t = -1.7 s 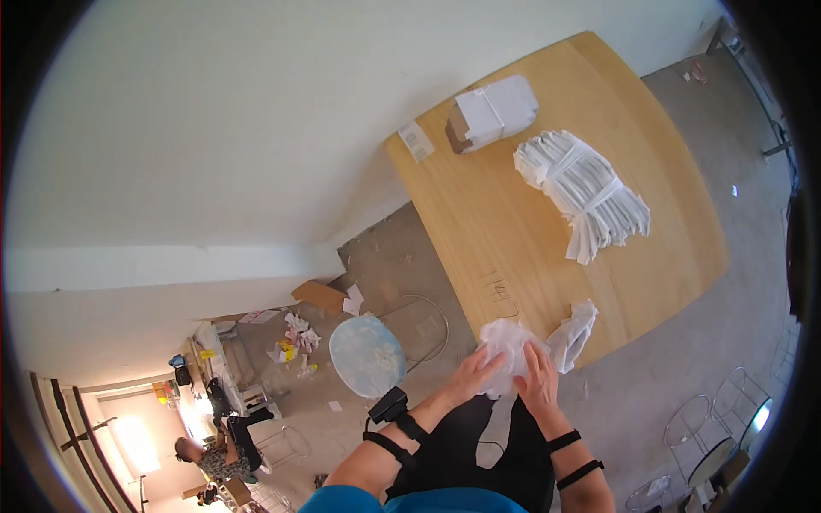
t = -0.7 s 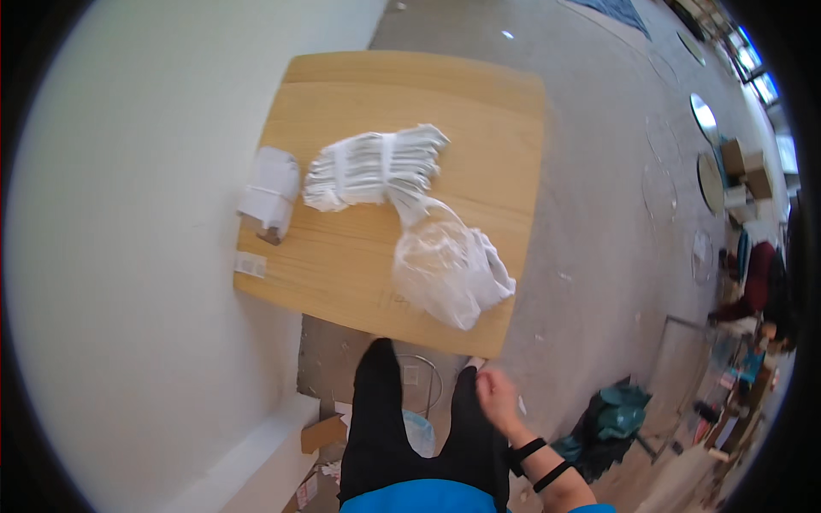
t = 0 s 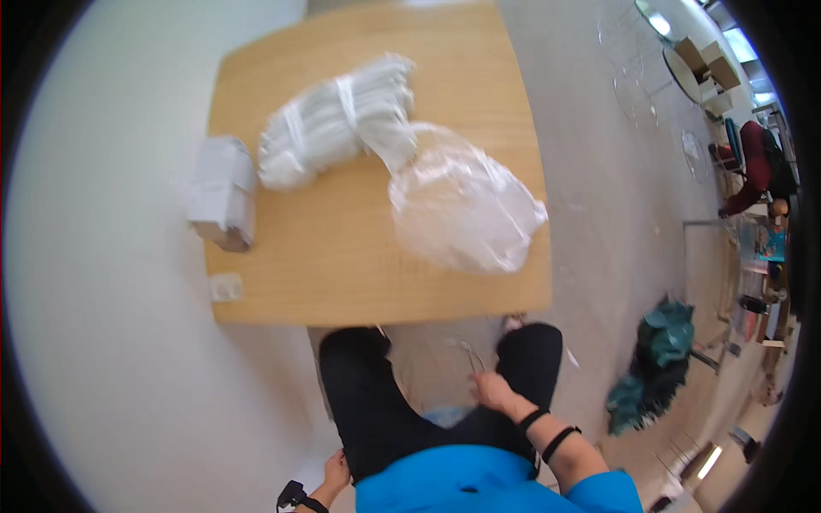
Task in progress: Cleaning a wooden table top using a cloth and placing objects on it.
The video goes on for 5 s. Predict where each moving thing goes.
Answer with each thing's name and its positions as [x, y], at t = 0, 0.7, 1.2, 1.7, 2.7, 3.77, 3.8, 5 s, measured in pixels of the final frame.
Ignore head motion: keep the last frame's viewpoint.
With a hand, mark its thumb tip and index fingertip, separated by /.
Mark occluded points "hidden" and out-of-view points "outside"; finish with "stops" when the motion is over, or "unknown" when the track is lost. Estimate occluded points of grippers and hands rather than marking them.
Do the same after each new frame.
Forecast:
translucent plastic bag: [462, 205] [462, 205] [462, 205] [462, 205] [348, 267] [335, 311] [338, 311] [310, 324]
white wiping cloth: [520, 212] [520, 212] [520, 212] [520, 212] [520, 212] [530, 218] [537, 212] [457, 218]
left hand: [351, 455]/[351, 451] [379, 372]/[373, 354] [380, 356]/[373, 336] [393, 343]/[386, 328] [345, 279]/[333, 258] [331, 347]/[317, 329] [326, 348]/[314, 330] [318, 360]/[315, 352]
right hand: [472, 393]/[472, 382] [443, 399]/[443, 396] [451, 391]/[453, 387] [459, 358]/[458, 348] [487, 244]/[501, 219] [512, 249]/[513, 226] [518, 246]/[520, 222] [478, 232]/[469, 207]

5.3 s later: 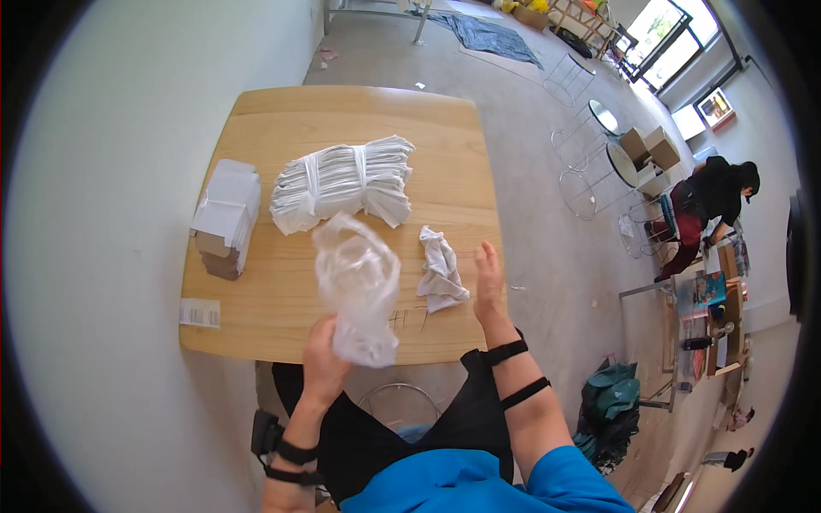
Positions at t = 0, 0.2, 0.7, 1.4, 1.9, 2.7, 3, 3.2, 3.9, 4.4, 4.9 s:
translucent plastic bag: [358, 287] [370, 292] [370, 292] [370, 292] [370, 292] [370, 292] [415, 334] [356, 396] [288, 403] [298, 430] [299, 425]
white wiping cloth: [440, 271] [440, 271] [440, 271] [440, 271] [440, 271] [434, 268] [429, 259] [373, 285] [266, 296] [251, 339] [217, 315]
left hand: [351, 349]/[334, 323] [414, 370]/[387, 335] [475, 380]/[492, 381] [302, 285]/[304, 267] [410, 307]/[415, 288] [374, 308]/[321, 279] [381, 341]/[389, 321] [334, 402]/[344, 382] [270, 432]/[277, 415] [271, 433]/[283, 440] [272, 443]/[285, 445]
right hand: [476, 253]/[481, 243] [515, 256]/[500, 248] [438, 287]/[437, 273] [386, 425]/[382, 414] [364, 462]/[364, 449] [438, 284]/[442, 257] [433, 295]/[427, 272] [363, 301]/[357, 269] [280, 303]/[267, 277] [263, 350]/[250, 322] [216, 306]/[213, 282]

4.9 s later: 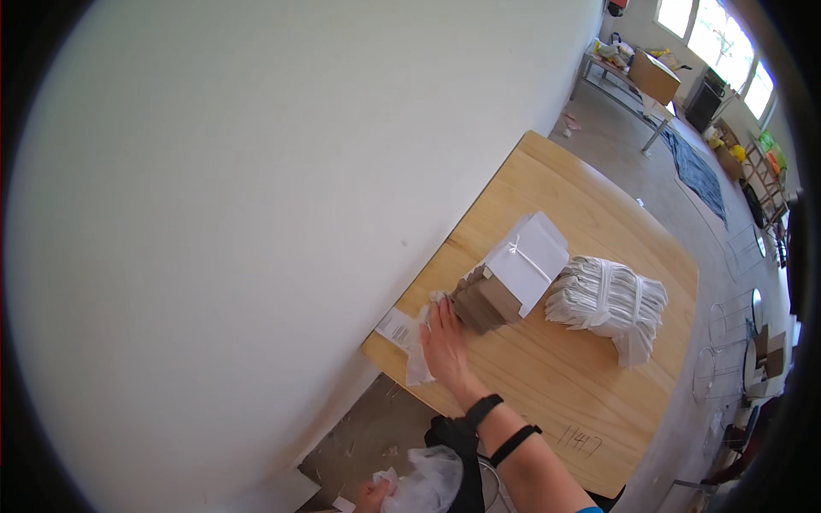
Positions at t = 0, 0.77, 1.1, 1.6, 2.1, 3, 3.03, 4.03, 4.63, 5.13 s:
translucent plastic bag: [426, 481] [409, 487] [431, 471] [566, 423] [573, 433] stops
white wiping cloth: [422, 344] [434, 379] [614, 467] [626, 450] [675, 316] [691, 279] [689, 282] hidden [679, 377] [649, 238]
left hand: [382, 480]/[392, 486] [374, 469]/[378, 476] [383, 459]/[405, 452] [533, 453]/[528, 440] [577, 417]/[574, 377] [539, 383]/[527, 355] [544, 381]/[531, 353] unknown
right hand: [422, 332]/[435, 307] [426, 396]/[421, 370] [595, 461]/[615, 446] [582, 441]/[604, 425] [640, 331]/[650, 313] [679, 291]/[685, 277] [679, 297]/[685, 283] unknown

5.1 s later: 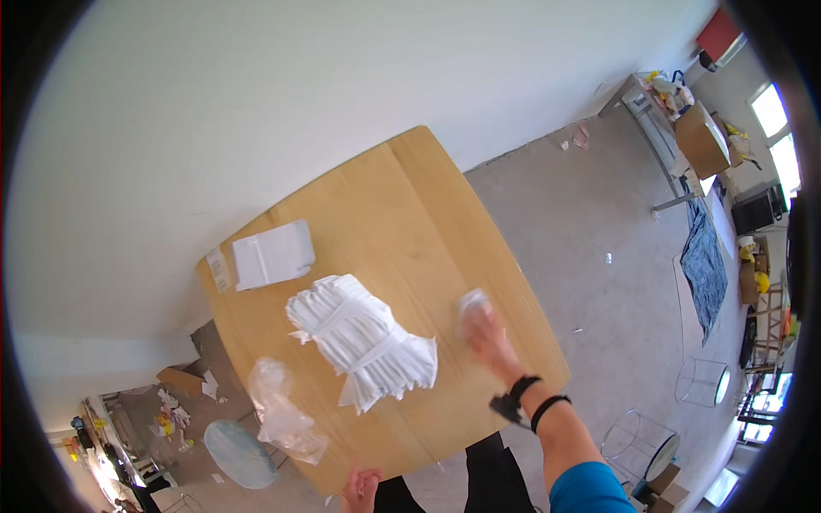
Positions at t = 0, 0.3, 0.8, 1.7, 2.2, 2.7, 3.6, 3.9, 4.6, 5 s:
white wiping cloth: [473, 308] [484, 249] [403, 184] [361, 197] [413, 157] [502, 359] [394, 415] [431, 386] outside outside
left hand: [375, 481]/[371, 467] [385, 432]/[356, 411] [389, 414]/[358, 394] [378, 422]/[359, 399] [377, 427]/[359, 404] [371, 424]/[349, 396] [448, 508]/[438, 496] outside outside outside
right hand: [476, 354]/[468, 337] [485, 276]/[478, 254] [400, 210]/[393, 191] [370, 212]/[364, 196] [415, 178]/[408, 161] [508, 375]/[496, 361] [403, 444]/[389, 424] [433, 392]/[427, 379] outside outside

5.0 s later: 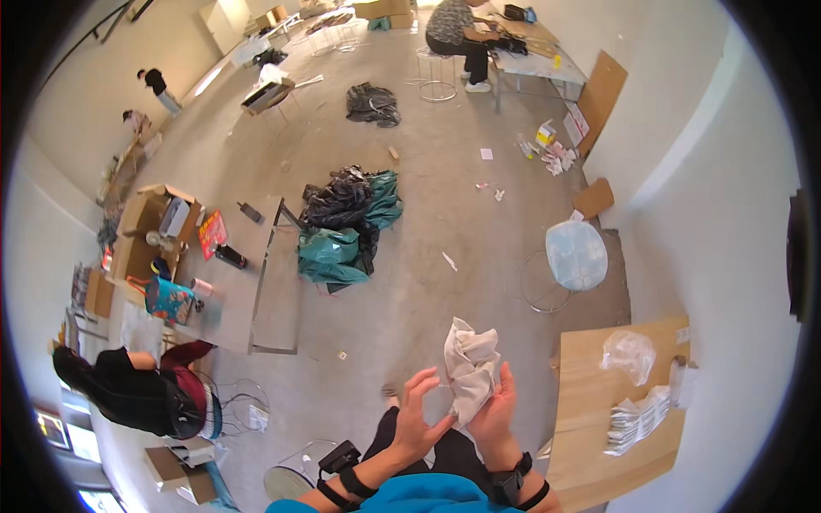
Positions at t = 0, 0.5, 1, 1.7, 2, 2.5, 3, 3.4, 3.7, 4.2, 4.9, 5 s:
white wiping cloth: [470, 367] [326, 330] [245, 295] [227, 281] [241, 274] [246, 251] [265, 284] [262, 287] [258, 307] [252, 294] [400, 301] [408, 301]
left hand: [452, 415]/[437, 377] [293, 377]/[283, 369] [209, 336]/[206, 331] [215, 323]/[210, 312] [214, 329]/[202, 321] [248, 272]/[242, 263] [223, 279]/[235, 269] [227, 322]/[229, 329] [247, 302]/[259, 299] [260, 281]/[271, 293] [405, 278]/[422, 290] [412, 275]/[430, 287]
right hand: [506, 364]/[475, 350] [351, 314]/[335, 305] [266, 267]/[256, 267] [228, 238]/[226, 242] [240, 238]/[243, 238] [236, 242]/[236, 236] [289, 276]/[298, 279] [255, 274]/[249, 276] [251, 299]/[251, 298] [247, 283]/[245, 266] [421, 289]/[416, 289] [433, 291]/[429, 290]

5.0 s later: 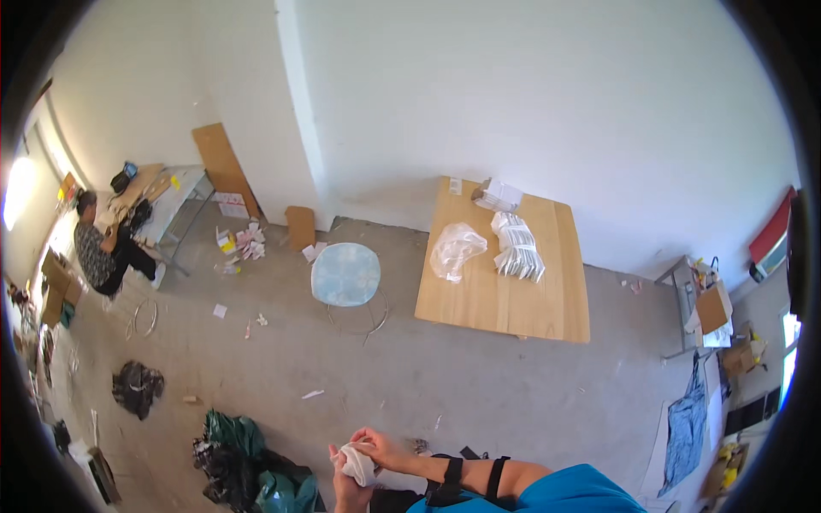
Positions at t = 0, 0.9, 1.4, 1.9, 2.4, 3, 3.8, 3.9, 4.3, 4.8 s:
translucent plastic bag: [455, 250] [466, 251] [457, 253] [462, 261] [443, 283] [412, 300] [416, 342] [419, 339] [437, 325] [443, 329]
white wiping cloth: [357, 464] [401, 353] [445, 286] hidden hidden [468, 237] [459, 289] [459, 288] [477, 265] [475, 253]
left hand: [331, 455]/[345, 441] [404, 327]/[404, 331] [448, 268]/[442, 272] [443, 265]/[436, 270] [417, 290]/[414, 293] [391, 315]/[380, 302] [397, 352]/[394, 348] [400, 351]/[398, 347] [399, 338]/[398, 333] [402, 347]/[399, 344]
right hand: [352, 443]/[349, 444] [466, 267]/[465, 264] [453, 265]/[457, 259] [453, 279]/[452, 275] [437, 298]/[435, 294] [476, 235]/[471, 231] [466, 303]/[479, 287] [450, 295]/[469, 282] [462, 262]/[482, 253] [463, 254]/[482, 245]

